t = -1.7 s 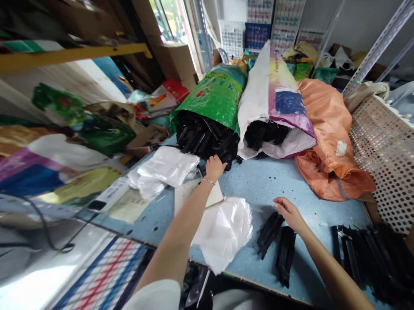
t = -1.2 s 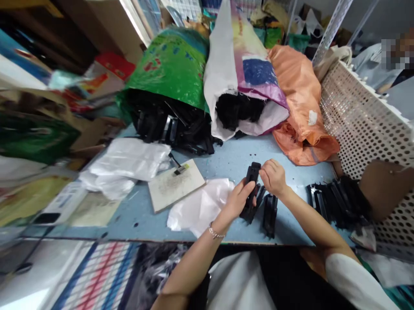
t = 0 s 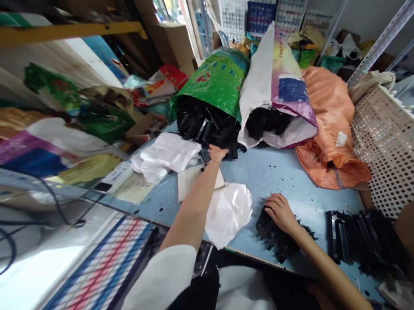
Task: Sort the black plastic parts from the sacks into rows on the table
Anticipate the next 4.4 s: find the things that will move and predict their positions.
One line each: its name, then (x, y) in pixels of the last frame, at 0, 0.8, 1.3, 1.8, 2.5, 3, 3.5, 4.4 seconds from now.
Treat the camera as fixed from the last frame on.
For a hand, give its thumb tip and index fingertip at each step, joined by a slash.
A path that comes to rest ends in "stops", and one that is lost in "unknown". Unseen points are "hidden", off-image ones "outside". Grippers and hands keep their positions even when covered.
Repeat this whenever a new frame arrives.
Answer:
black plastic part: (292, 245) (292, 245) (294, 243) (296, 242) (302, 235) stops
black plastic part: (267, 221) (267, 221) (272, 222) (276, 222) stops
black plastic part: hidden (273, 220) (270, 215) (267, 212) (264, 217) stops
black plastic part: hidden hidden hidden hidden (240, 156) (266, 218) (267, 210) (252, 252)
left hand: (229, 148)/(215, 144) (269, 210)/(275, 208) (269, 203)/(272, 200) (262, 205)/(262, 196) (241, 160)/(241, 161) (272, 218)/(273, 217) (269, 209)/(269, 207) (244, 232)/(252, 248)
right hand: (267, 208)/(264, 206) (281, 205)/(281, 202) (271, 219)/(270, 221) (300, 231)/(304, 234) (296, 211)/(293, 208) (279, 202)/(278, 204) (270, 229)/(269, 238) (271, 259)/(265, 243)

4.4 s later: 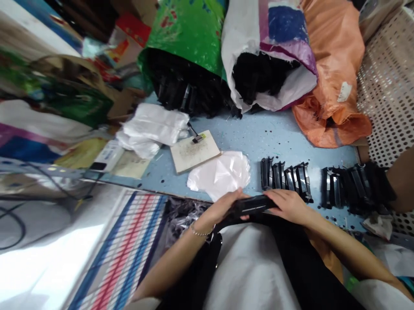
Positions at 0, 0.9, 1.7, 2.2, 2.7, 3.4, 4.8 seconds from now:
black plastic part: (267, 173) (267, 173) (267, 173) (267, 173) (267, 173) (248, 163) (259, 159)
black plastic part: (251, 205) (251, 160) (237, 185) (226, 195) (215, 187) (172, 223) hidden
clear plastic bag: hidden (227, 179) (221, 178) (211, 182) (214, 184) (175, 223) hidden
left hand: (241, 189)/(251, 202) (226, 177)/(228, 180) (210, 179)/(218, 167) (210, 200)/(214, 185) (216, 219)/(222, 205) (155, 219)/(158, 221) (207, 192)/(209, 196)
right hand: (268, 209)/(263, 197) (252, 171)/(249, 174) (247, 189)/(234, 200) (234, 196)/(227, 206) (221, 233)/(217, 212) (237, 165)/(235, 161) (274, 155)/(262, 149)

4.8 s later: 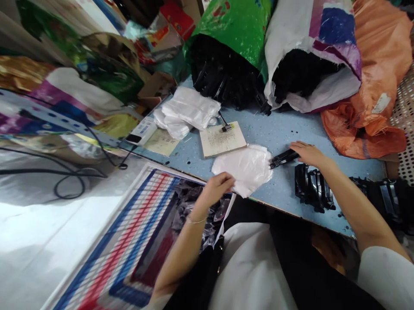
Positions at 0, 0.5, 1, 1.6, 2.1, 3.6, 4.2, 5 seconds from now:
black plastic part: (304, 183) (304, 183) (304, 183) (304, 183) (304, 183) (282, 168) (275, 178) (266, 171)
black plastic part: (285, 158) (284, 147) (275, 164) (269, 176) (247, 176) hidden hidden hidden
clear plastic bag: hidden (254, 169) (250, 170) (252, 165) (245, 173) hidden hidden hidden
clear plastic bag: hidden hidden hidden hidden hidden (256, 170) (254, 166) (264, 168)
left hand: (234, 180)/(234, 184) (252, 168)/(249, 171) (240, 172)/(248, 166) (245, 188)/(254, 175) (251, 210)/(262, 197) (254, 169)/(254, 171) (245, 167)/(249, 158) (263, 199)/(278, 184)
right hand: (300, 156)/(288, 148) (290, 161)/(281, 161) (281, 175)/(269, 177) (275, 181)/(261, 187) (253, 217)/(250, 189) (282, 179)/(286, 168) (278, 179)/(268, 182) (262, 191)/(266, 181)

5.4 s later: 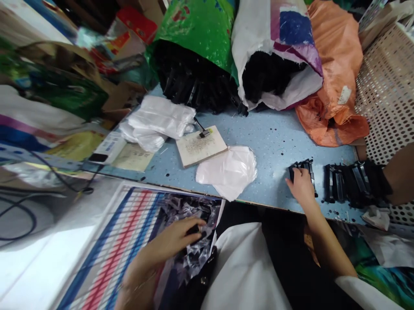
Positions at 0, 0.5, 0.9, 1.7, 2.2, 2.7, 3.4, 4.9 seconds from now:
black plastic part: (310, 175) (310, 175) (310, 175) (310, 175) (310, 175) (310, 175) (310, 175) (254, 170)
black plastic part: (297, 175) (299, 172) (280, 172) (272, 182) (277, 176) (249, 185) (247, 169) hidden
clear plastic bag: hidden hidden hidden (229, 174) (232, 174) (231, 177) (248, 166) hidden
left hand: (199, 234)/(205, 226) (215, 178)/(218, 175) (252, 173)/(252, 162) (228, 181)/(228, 173) (232, 176)/(231, 180) (220, 176)/(229, 170) (243, 197)/(255, 183) (234, 176)/(232, 175)
right hand: (288, 178)/(291, 168) (285, 171)/(290, 163) (286, 181)/(276, 171) (263, 167)/(264, 163) (279, 186)/(283, 171) (256, 186)/(246, 193) (250, 185)/(250, 178) (266, 176)/(254, 176)

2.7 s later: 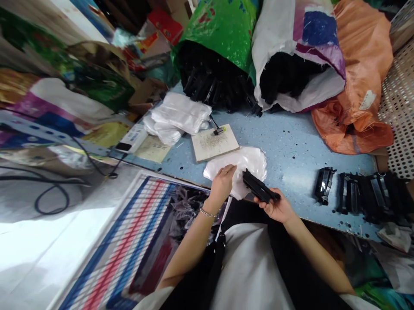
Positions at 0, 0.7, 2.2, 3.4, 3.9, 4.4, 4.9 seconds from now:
black plastic part: (324, 185) (324, 185) (267, 172) (255, 185) (235, 188) (194, 206) hidden
black plastic part: (259, 187) (259, 170) hidden hidden hidden hidden hidden
clear plastic bag: (241, 177) (259, 167) hidden hidden hidden hidden hidden
clear plastic bag: hidden hidden (245, 176) (243, 170) (236, 182) (196, 207) hidden
left hand: (231, 175)/(240, 169) (252, 198)/(265, 185) (243, 176)/(242, 175) (233, 180)/(240, 160) (242, 213)/(250, 198) (209, 205)/(210, 198) (224, 179)/(227, 177)
right hand: (266, 188)/(254, 194) (260, 186)/(260, 180) (277, 179)/(265, 178) (264, 181)/(253, 188) (256, 219)/(247, 204) (261, 198)/(259, 196) (269, 191)/(267, 190)

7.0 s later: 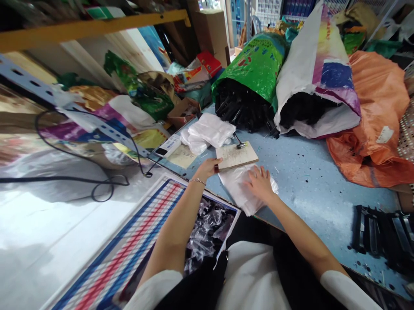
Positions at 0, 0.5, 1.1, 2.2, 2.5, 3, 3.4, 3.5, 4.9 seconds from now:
white and purple sack: (317, 76) (317, 76) (321, 75) (316, 81) (325, 86) (317, 104) stops
black plastic part: hidden hidden hidden hidden (275, 158) (278, 160) (301, 218) (297, 228) (300, 200)
black plastic part: hidden hidden hidden hidden hidden (329, 186) (329, 186) (329, 186) (305, 207)
left hand: (226, 159)/(223, 160) (234, 165)/(234, 158) (290, 87)/(291, 89) unknown
right hand: (244, 184)/(247, 174) (309, 164)/(300, 159) (355, 108)/(352, 110) (353, 121)/(350, 126) (368, 138)/(367, 141) (322, 191)/(323, 184) (307, 205)/(304, 195) (305, 213)/(301, 206) (330, 215)/(324, 210)

